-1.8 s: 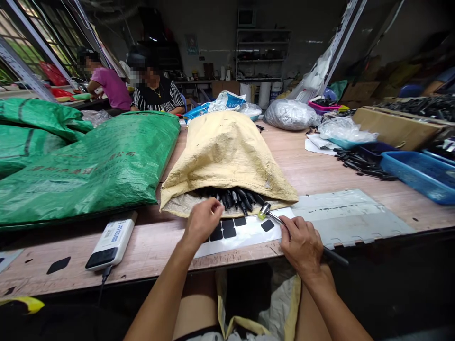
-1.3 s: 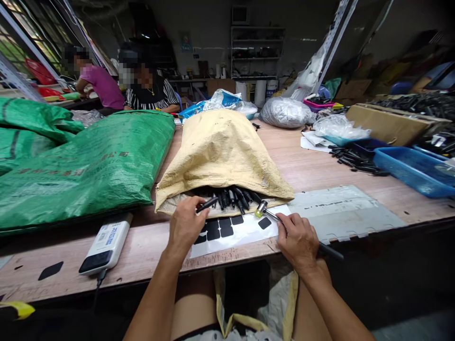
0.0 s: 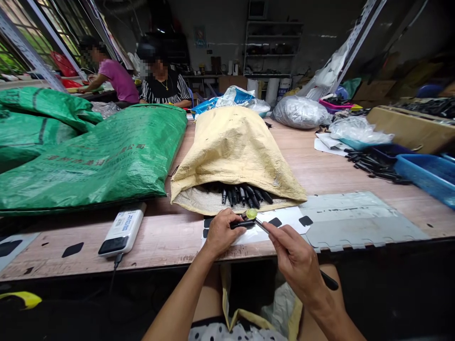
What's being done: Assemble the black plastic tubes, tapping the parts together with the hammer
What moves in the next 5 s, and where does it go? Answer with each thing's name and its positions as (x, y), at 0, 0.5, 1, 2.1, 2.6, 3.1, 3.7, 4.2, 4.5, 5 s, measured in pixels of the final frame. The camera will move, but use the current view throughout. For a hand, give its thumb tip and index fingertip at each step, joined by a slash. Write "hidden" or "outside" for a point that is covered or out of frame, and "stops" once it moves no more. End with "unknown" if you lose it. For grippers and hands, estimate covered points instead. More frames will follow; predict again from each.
small hammer with yellow tip and black handle: (289, 247) (294, 251) (307, 238) (307, 238) (308, 238) (307, 239) (310, 243) (287, 252) (290, 254) (304, 243)
black plastic tube: hidden hidden hidden hidden hidden (219, 196) (241, 223) stops
left hand: (244, 228)/(245, 224) (243, 228)/(245, 223) (240, 229)/(242, 223) (253, 299)/(253, 294) (246, 219)/(245, 227) (222, 198)/(219, 199) (244, 228)/(244, 222) stops
right hand: (275, 238)/(263, 224) (281, 237)/(269, 224) (291, 227)/(285, 221) (288, 228)/(285, 220) (288, 227)/(286, 220) (288, 227)/(285, 220) (294, 229)/(288, 214) (272, 240)/(259, 222) (275, 240)/(261, 222) (287, 229)/(279, 215)

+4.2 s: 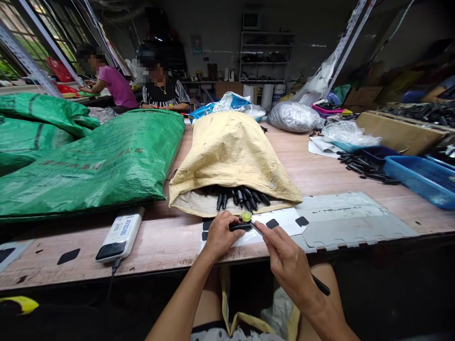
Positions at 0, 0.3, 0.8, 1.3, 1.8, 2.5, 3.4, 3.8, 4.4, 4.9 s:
small hammer with yellow tip and black handle: (284, 251) (287, 253) (300, 242) (299, 239) stops
black plastic tube: (237, 226) (239, 226) (238, 227) (238, 225) (237, 224) (244, 229) (243, 229) (243, 230) (244, 232) (268, 295)
left hand: (242, 230)/(243, 226) (241, 230)/(243, 225) (241, 230)/(243, 225) (242, 226)/(243, 225) (241, 225)/(242, 225) (243, 228)/(245, 232) (245, 232)/(246, 228) (247, 234)/(245, 229) (248, 235)/(245, 232) (271, 301)/(274, 297)
right hand: (270, 240)/(256, 223) (272, 240)/(259, 223) (284, 230)/(276, 216) (284, 228)/(277, 218) (283, 229)/(276, 220) (249, 232)/(250, 232) (252, 235)/(248, 227) (252, 236)/(248, 228) (252, 235)/(249, 231) (278, 223)/(277, 217)

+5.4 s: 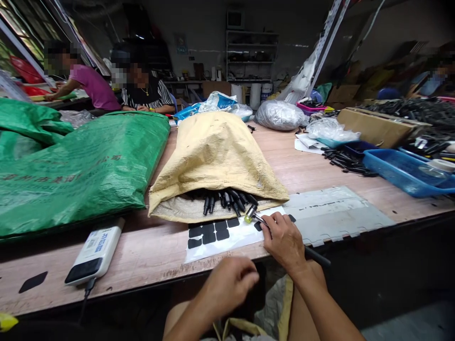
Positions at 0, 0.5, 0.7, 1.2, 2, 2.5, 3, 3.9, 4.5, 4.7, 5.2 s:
small hammer with yellow tip and black handle: (287, 237) (286, 236) (285, 237) (284, 247) (276, 255) (287, 246) (287, 242) stops
black plastic tube: hidden (205, 205) (203, 206) (228, 229) (226, 230) (226, 231) (225, 231) hidden hidden hidden hidden
black plastic tube: hidden hidden hidden hidden hidden hidden hidden hidden (214, 200) (212, 205) (226, 228)
left hand: (255, 277)/(257, 281) (205, 208)/(204, 208) (208, 209)/(207, 206) (231, 233)/(232, 228) (229, 234)/(231, 229) (225, 235)/(228, 229) (226, 235)/(228, 229) (246, 308)/(250, 299) (217, 202)/(215, 204) (212, 208)/(210, 207) (232, 231)/(231, 226)
right hand: (264, 225)/(263, 221) (264, 224)/(263, 220) (265, 224)/(265, 222) (263, 228)/(256, 214) (253, 238)/(243, 221) (265, 229)/(256, 220) stops

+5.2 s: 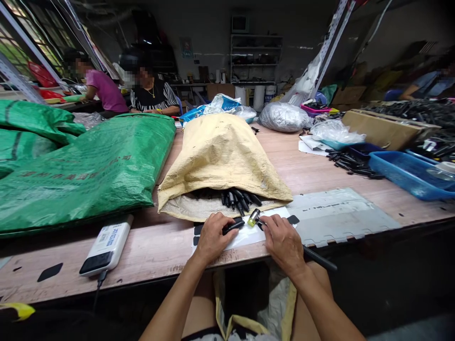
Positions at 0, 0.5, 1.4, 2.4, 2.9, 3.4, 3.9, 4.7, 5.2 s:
small hammer with yellow tip and black handle: (291, 242) (277, 254) (278, 256) (294, 245) (293, 244) (293, 245) (293, 244) (293, 245) (282, 257)
black plastic tube: hidden hidden hidden hidden hidden hidden (221, 196) (234, 226) (233, 228)
left hand: (236, 229)/(236, 225) (236, 232)/(237, 227) (234, 232)/(237, 227) (234, 233)/(235, 229) (249, 304)/(252, 296) (254, 259)/(256, 265) (222, 196)/(221, 200) (237, 230)/(236, 227) (237, 232)/(238, 228)
right hand: (267, 226)/(262, 221) (253, 233)/(245, 224) (255, 233)/(247, 223) (268, 225)/(261, 219) (268, 226)/(262, 219) (267, 226)/(262, 219) (267, 226)/(262, 219) (269, 224)/(262, 218) (257, 231)/(250, 223)

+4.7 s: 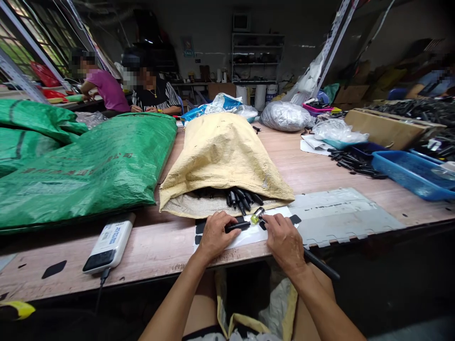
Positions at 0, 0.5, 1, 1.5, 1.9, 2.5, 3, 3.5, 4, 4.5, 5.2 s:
small hammer with yellow tip and black handle: (294, 244) (283, 256) (279, 257) (289, 252) (298, 245) (298, 245) (298, 244) (299, 245) (298, 245) (298, 244) (289, 249)
black plastic tube: (235, 225) (234, 227) (233, 228) (234, 229) (235, 229) (238, 238) hidden hidden hidden hidden hidden
black plastic tube: hidden hidden hidden hidden hidden hidden hidden hidden (266, 195) (232, 228) (233, 227)
left hand: (238, 229)/(237, 226) (238, 231)/(239, 227) (236, 231)/(240, 227) (234, 232)/(239, 228) (234, 234)/(237, 229) (239, 246)/(242, 239) (242, 302)/(247, 296) (261, 214)/(262, 215) (267, 200)/(270, 198) (239, 230)/(239, 226) (236, 231)/(237, 226)
right hand: (270, 223)/(263, 217) (259, 230)/(251, 222) (257, 235)/(247, 224) (267, 227)/(260, 218) (273, 225)/(265, 217) (272, 225)/(265, 218) (271, 225)/(265, 217) (271, 226)/(264, 218) (272, 226)/(265, 218) (271, 225)/(265, 217) (265, 224)/(257, 216)

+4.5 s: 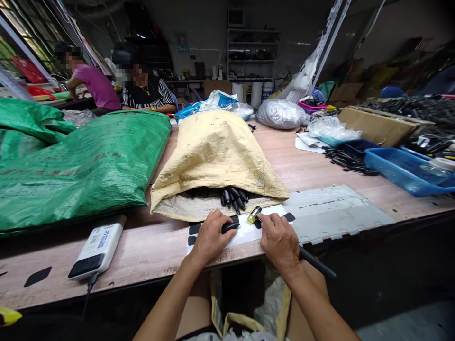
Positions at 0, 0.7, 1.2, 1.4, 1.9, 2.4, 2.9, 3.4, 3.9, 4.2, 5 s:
small hammer with yellow tip and black handle: (291, 242) (282, 248) (274, 254) (271, 254) (274, 256) (299, 246) stops
left hand: (233, 230)/(233, 226) (230, 230)/(231, 226) (230, 231)/(232, 226) (230, 231)/(232, 227) (230, 232)/(232, 226) (230, 230)/(233, 227) (230, 224)/(232, 230) (230, 224)/(229, 236) (228, 222)/(223, 237) (230, 224)/(227, 237) (257, 286)/(261, 291)
right hand: (265, 224)/(259, 216) (259, 223)/(251, 215) (250, 228)/(241, 221) (247, 230)/(238, 219) (250, 229)/(242, 219) (274, 220)/(266, 212) (241, 234)/(240, 221) (233, 230)/(239, 236) (257, 222)/(257, 219) (268, 218)/(270, 217) (267, 219)/(269, 218)

